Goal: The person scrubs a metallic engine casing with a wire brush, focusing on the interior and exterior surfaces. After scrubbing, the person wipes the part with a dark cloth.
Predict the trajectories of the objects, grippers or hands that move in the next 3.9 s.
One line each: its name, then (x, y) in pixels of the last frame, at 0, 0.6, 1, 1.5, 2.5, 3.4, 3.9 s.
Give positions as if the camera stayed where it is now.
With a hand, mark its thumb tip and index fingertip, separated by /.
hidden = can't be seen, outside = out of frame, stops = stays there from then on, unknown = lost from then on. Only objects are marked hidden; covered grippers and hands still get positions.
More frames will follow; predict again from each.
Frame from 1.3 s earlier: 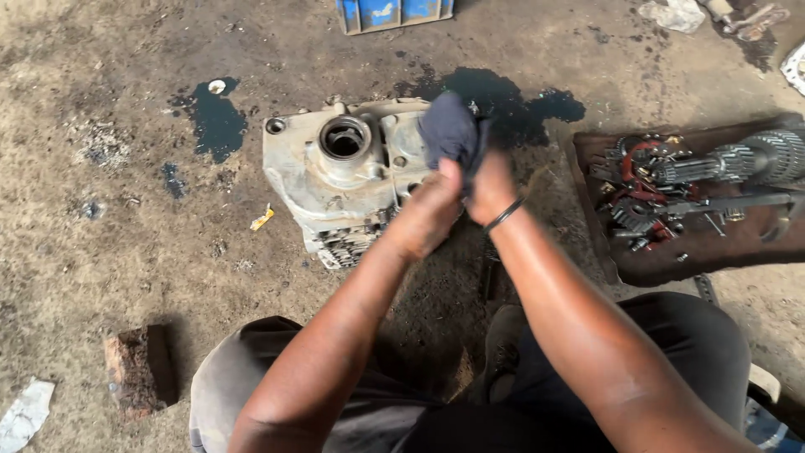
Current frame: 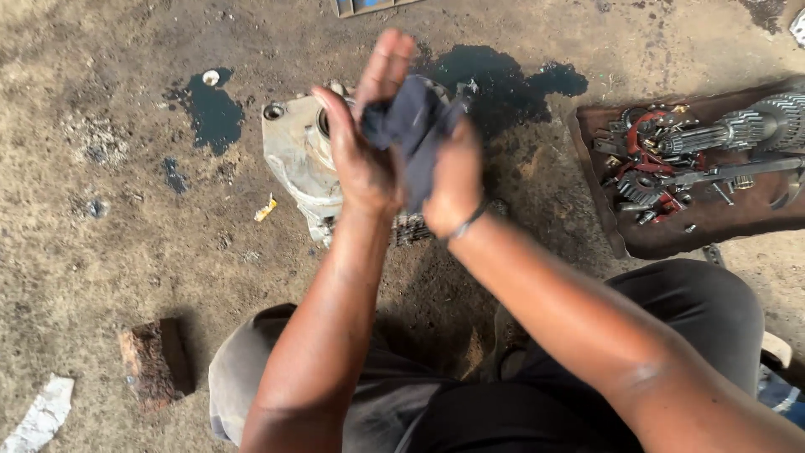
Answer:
dark blue cloth: (413, 128) (321, 303) (363, 148) (355, 161) (398, 124) hidden hidden
left hand: (311, 100)/(387, 47) (288, 119)/(316, 115) (385, 122)/(388, 112) (310, 76)/(313, 77) (422, 118)/(418, 105) outside outside
right hand: (442, 116)/(421, 111) (324, 315)/(305, 285) (403, 127)/(377, 98) (380, 124)/(380, 111) (586, 156)/(592, 139) outside outside

